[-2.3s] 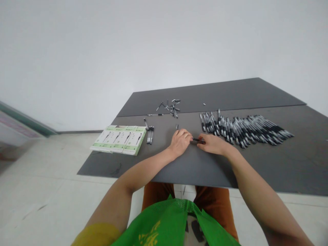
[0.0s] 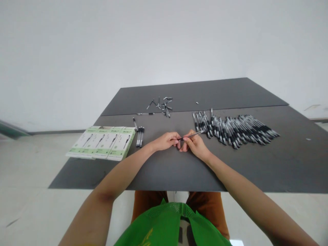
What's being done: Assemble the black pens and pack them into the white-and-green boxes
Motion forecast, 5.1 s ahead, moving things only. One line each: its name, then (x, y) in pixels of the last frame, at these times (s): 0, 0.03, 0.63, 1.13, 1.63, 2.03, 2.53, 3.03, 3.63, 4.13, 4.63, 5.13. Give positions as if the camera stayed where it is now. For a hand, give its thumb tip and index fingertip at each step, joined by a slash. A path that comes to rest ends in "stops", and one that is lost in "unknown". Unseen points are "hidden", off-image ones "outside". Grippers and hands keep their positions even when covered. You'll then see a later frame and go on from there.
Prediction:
black gel pen: (194, 135) (194, 135) (201, 123) (199, 123) (197, 122) stops
black gel pen: (142, 137) (142, 137) (142, 137) (142, 137) hidden hidden hidden (164, 131) (179, 130) (196, 143) (194, 129) (190, 132)
clear pen cap with black clip: (179, 139) (179, 140) (194, 135) hidden hidden hidden hidden hidden hidden hidden hidden hidden
left hand: (182, 142)/(180, 142) (182, 142)/(180, 143) (176, 132)/(180, 132) (159, 133)/(158, 133) (146, 129)/(143, 129) (147, 130)/(149, 129) (152, 132)/(152, 131) (164, 134)/(163, 134) (178, 133)/(180, 130) (177, 128)/(182, 127) (159, 106)/(158, 105) (164, 111)/(166, 111)
right hand: (185, 137)/(186, 138) (185, 137)/(186, 138) (194, 123)/(199, 130) (194, 122)/(196, 124) (190, 120)/(196, 122) (180, 132)/(184, 134) (179, 136)/(183, 141) (176, 137)/(179, 142) (179, 136)/(179, 133) (192, 133)/(197, 135) (187, 131)/(193, 134) (185, 133)/(188, 138)

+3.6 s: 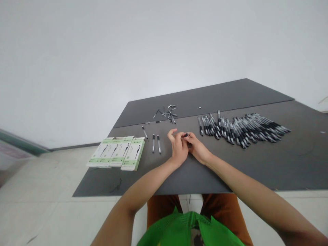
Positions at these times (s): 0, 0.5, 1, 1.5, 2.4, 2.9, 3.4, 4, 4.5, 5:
black gel pen: (185, 136) (203, 147) (200, 134) (196, 137) (194, 139) (193, 142) (195, 140) (189, 142) stops
left hand: (185, 139)/(186, 136) (183, 134)/(188, 133) (164, 115)/(163, 115) (170, 120)/(171, 119) unknown
right hand: (185, 141)/(186, 139) (198, 138)/(203, 140) (194, 137)/(199, 139) (192, 139)/(194, 143) (190, 141)/(192, 145) (189, 143)/(191, 147) (191, 140)/(194, 143) (194, 143)/(194, 144) stops

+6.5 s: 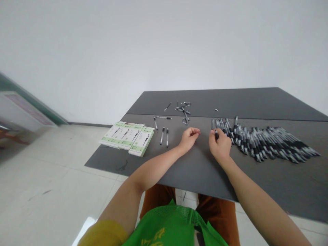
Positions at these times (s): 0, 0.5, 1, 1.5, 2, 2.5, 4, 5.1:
black gel pen: (217, 135) (223, 135) (222, 134) (201, 142) stops
left hand: (199, 135)/(200, 131) (180, 117)/(183, 114) (184, 119)/(185, 119) (195, 140)/(196, 141) (194, 143)/(193, 142) (194, 140)/(194, 140) (196, 145)/(199, 138) (198, 142)/(198, 141)
right hand: (212, 132)/(211, 135) (218, 131)/(215, 135) (218, 131)/(216, 134) (204, 144)/(205, 144) (204, 146)/(204, 146) (204, 146)/(205, 146) (201, 145)/(204, 145) (201, 145)/(204, 145)

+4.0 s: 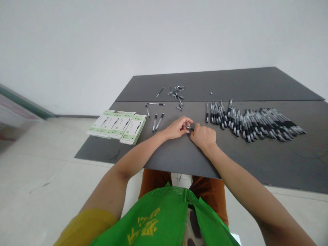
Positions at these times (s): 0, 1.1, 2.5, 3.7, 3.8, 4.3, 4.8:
black gel pen: (192, 129) (193, 128) (203, 118) (213, 124) (214, 124) (210, 126) (213, 126)
clear pen cap with black clip: hidden hidden (183, 123) (180, 114) (187, 116) (192, 121) (197, 124)
left hand: (189, 130)/(193, 123) (191, 127)/(191, 126) (189, 124)/(188, 123) (183, 116)/(184, 114) (187, 117)/(187, 116) (194, 121)/(193, 119) (196, 126)/(197, 124)
right hand: (194, 130)/(197, 130) (195, 130)/(197, 130) (192, 117)/(197, 122) (211, 118)/(206, 117) (210, 119)/(208, 118) (206, 122)/(203, 121) (208, 121)/(206, 121)

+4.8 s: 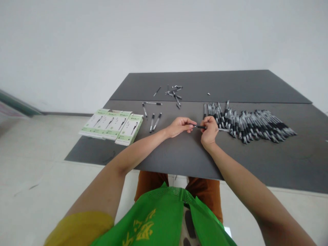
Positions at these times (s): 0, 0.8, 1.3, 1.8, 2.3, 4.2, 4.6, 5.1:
black gel pen: (211, 128) (204, 140) (202, 123) (207, 110) (210, 101) hidden hidden hidden
black gel pen: (154, 103) (154, 103) (154, 103) (154, 103) (154, 103) hidden (196, 118) (204, 118)
left hand: (195, 129)/(195, 126) (193, 127)/(194, 129) (193, 120)/(196, 120) (180, 121)/(185, 119) (168, 113)/(171, 112) (178, 121)/(178, 120) (179, 115)/(177, 114) (169, 98)/(168, 96)
right hand: (206, 123)/(205, 123) (197, 132)/(198, 133) (199, 117)/(200, 122) unknown

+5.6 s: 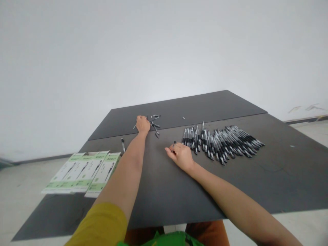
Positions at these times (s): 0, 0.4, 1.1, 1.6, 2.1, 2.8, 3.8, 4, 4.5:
black gel pen: (175, 145) (172, 146) (174, 147) (171, 152) (167, 155) (171, 149) (169, 152) (173, 149) (178, 147)
left hand: (147, 119)/(146, 118) (149, 117)/(151, 115) (148, 115)/(150, 117) (166, 148)/(167, 148) (166, 152)/(166, 154) (153, 140)/(155, 140) (147, 122)/(145, 120) (145, 121)/(144, 118) (156, 134)/(159, 135)
right hand: (166, 149)/(171, 154) (166, 149)/(172, 155) (168, 146)/(171, 152) (174, 141)/(174, 147) (170, 144)/(170, 151) (173, 141)/(175, 146) (165, 153)/(167, 157) (168, 148)/(170, 153) (172, 141)/(171, 146)

